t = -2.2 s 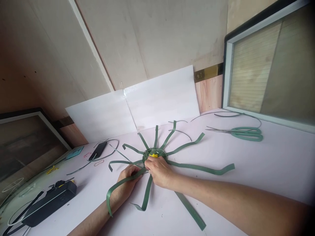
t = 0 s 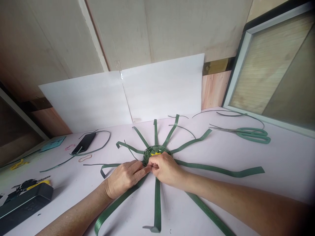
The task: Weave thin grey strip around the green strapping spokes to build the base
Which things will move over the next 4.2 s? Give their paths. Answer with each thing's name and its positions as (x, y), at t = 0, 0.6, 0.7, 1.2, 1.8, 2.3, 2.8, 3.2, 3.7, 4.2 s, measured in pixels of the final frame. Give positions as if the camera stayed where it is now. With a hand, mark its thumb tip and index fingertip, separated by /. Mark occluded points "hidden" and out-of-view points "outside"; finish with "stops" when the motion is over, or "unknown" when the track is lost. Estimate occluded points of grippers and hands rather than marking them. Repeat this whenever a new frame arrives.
green woven base with strapping spokes: (157, 156) (158, 159) (158, 159) (155, 165) (154, 165) (153, 165) (153, 165) (155, 164) stops
thin grey weaving strip: (131, 151) (129, 151) (129, 152) (110, 171) (108, 171) (101, 183) (98, 188) (96, 188) (131, 176) (130, 173)
left hand: (141, 171)/(148, 170) (143, 168)/(145, 172) (144, 168)/(144, 171) (147, 176)/(146, 185) (146, 176)/(145, 183) (140, 179)/(143, 180) (141, 181)/(143, 188) (127, 180)/(128, 187) (125, 167)/(126, 169) (123, 181)/(123, 185)
right hand: (156, 168)/(151, 172) (160, 154)/(157, 158) (165, 146)/(163, 151) (160, 166)/(152, 153) (155, 179)/(156, 181) (154, 178)/(148, 182) (153, 177)/(152, 187) (158, 180)/(149, 190) (162, 184)/(152, 191) (160, 183)/(155, 191)

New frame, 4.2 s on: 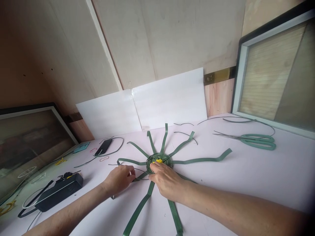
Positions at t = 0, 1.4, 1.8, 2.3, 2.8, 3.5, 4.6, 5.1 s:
thin grey weaving strip: (138, 170) (139, 171) (139, 168) (133, 154) (136, 151) (139, 154) (126, 161) (125, 170)
left hand: (132, 176)/(132, 179) (134, 171)/(136, 170) (140, 170)/(143, 170) (144, 167)/(146, 173) (143, 169)/(144, 173) (144, 166)/(148, 170) (145, 168)/(149, 171) (146, 180)/(153, 169)
right hand: (161, 180)/(157, 186) (158, 175)/(153, 177) (158, 176)/(153, 176) (159, 175)/(155, 177) (158, 171)/(156, 176) (158, 171)/(157, 176) (171, 139)/(171, 144) (169, 147)/(164, 148)

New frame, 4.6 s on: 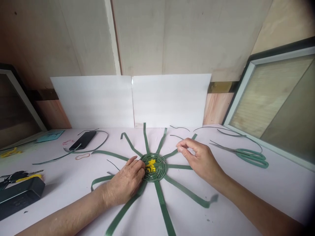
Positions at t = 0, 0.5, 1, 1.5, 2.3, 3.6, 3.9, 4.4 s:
thin grey weaving strip: (114, 165) (111, 177) (111, 179) (115, 179) (138, 194) stops
left hand: (139, 176)/(143, 180) (139, 192)/(149, 178) (140, 186)/(146, 185) (139, 185)/(143, 190) (129, 186)/(134, 192) (120, 193)/(130, 191) (125, 187)/(131, 190) (132, 177)/(133, 182)
right hand: (181, 146)/(179, 151) (196, 162)/(189, 163) (155, 185)/(151, 185) (153, 181)/(149, 190) (154, 182)/(149, 193) (156, 182)/(149, 192) (155, 182)/(149, 193) (157, 184)/(150, 193)

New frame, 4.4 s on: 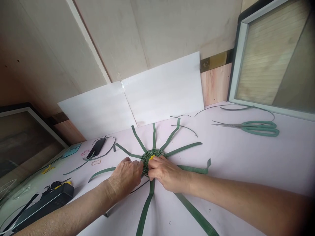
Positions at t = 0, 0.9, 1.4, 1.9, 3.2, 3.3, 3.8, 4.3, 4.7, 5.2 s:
thin grey weaving strip: (141, 185) (135, 191) (142, 182) (130, 157) (126, 174) (125, 174) (126, 174) (124, 174) (124, 173) (142, 179)
left hand: (135, 171)/(137, 175) (125, 180)/(128, 195) (136, 184)/(129, 188) (137, 168)/(139, 170) (141, 176)/(147, 178) (141, 176)/(147, 177) (142, 173)/(146, 177) (139, 176)/(145, 180) (139, 176)/(142, 179) (136, 176)/(137, 180)

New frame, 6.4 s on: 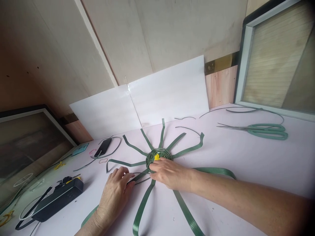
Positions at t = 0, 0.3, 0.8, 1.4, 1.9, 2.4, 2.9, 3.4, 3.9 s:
green woven base with strapping spokes: (159, 160) (159, 160) (159, 160) (158, 159) (158, 159) (158, 159) (156, 158) (150, 156) (150, 156)
thin grey weaving strip: (141, 182) (141, 177) (143, 173) (144, 174) (146, 173) hidden hidden hidden hidden
left hand: (132, 181)/(135, 177) (132, 178)/(135, 177) (139, 169)/(141, 172) (136, 172)/(145, 171) (141, 169)/(144, 172) (145, 166)/(148, 165) (145, 165)/(147, 167) (143, 171)/(150, 166) (145, 168)/(148, 166)
right hand: (156, 174)/(160, 181) (156, 174)/(161, 181) (156, 175)/(159, 180) (156, 175)/(159, 180) (157, 173)/(158, 180) (158, 172)/(156, 179) (160, 152)/(157, 154) (164, 158)/(158, 162) (154, 165)/(148, 169)

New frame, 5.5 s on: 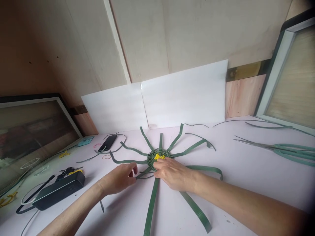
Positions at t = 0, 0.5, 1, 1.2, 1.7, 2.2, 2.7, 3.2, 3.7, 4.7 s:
thin grey weaving strip: (144, 176) (147, 177) (146, 173) (147, 173) (148, 172) (149, 170) (151, 170) (150, 169) hidden hidden
left hand: (132, 179)/(135, 176) (133, 180)/(135, 175) (138, 176)/(138, 177) (138, 172)/(140, 174) (140, 169)/(145, 173) (142, 167)/(146, 169) (149, 161)/(148, 166) (139, 168)/(151, 161) (146, 161)/(151, 164) (150, 161)/(153, 165)
right hand: (163, 173)/(165, 183) (164, 174)/(166, 182) (166, 174)/(166, 181) (167, 174)/(166, 182) (166, 174)/(165, 181) (164, 173)/(163, 181) (164, 174)/(161, 180) (163, 173)/(161, 180) (163, 173)/(160, 179) (170, 163)/(164, 170)

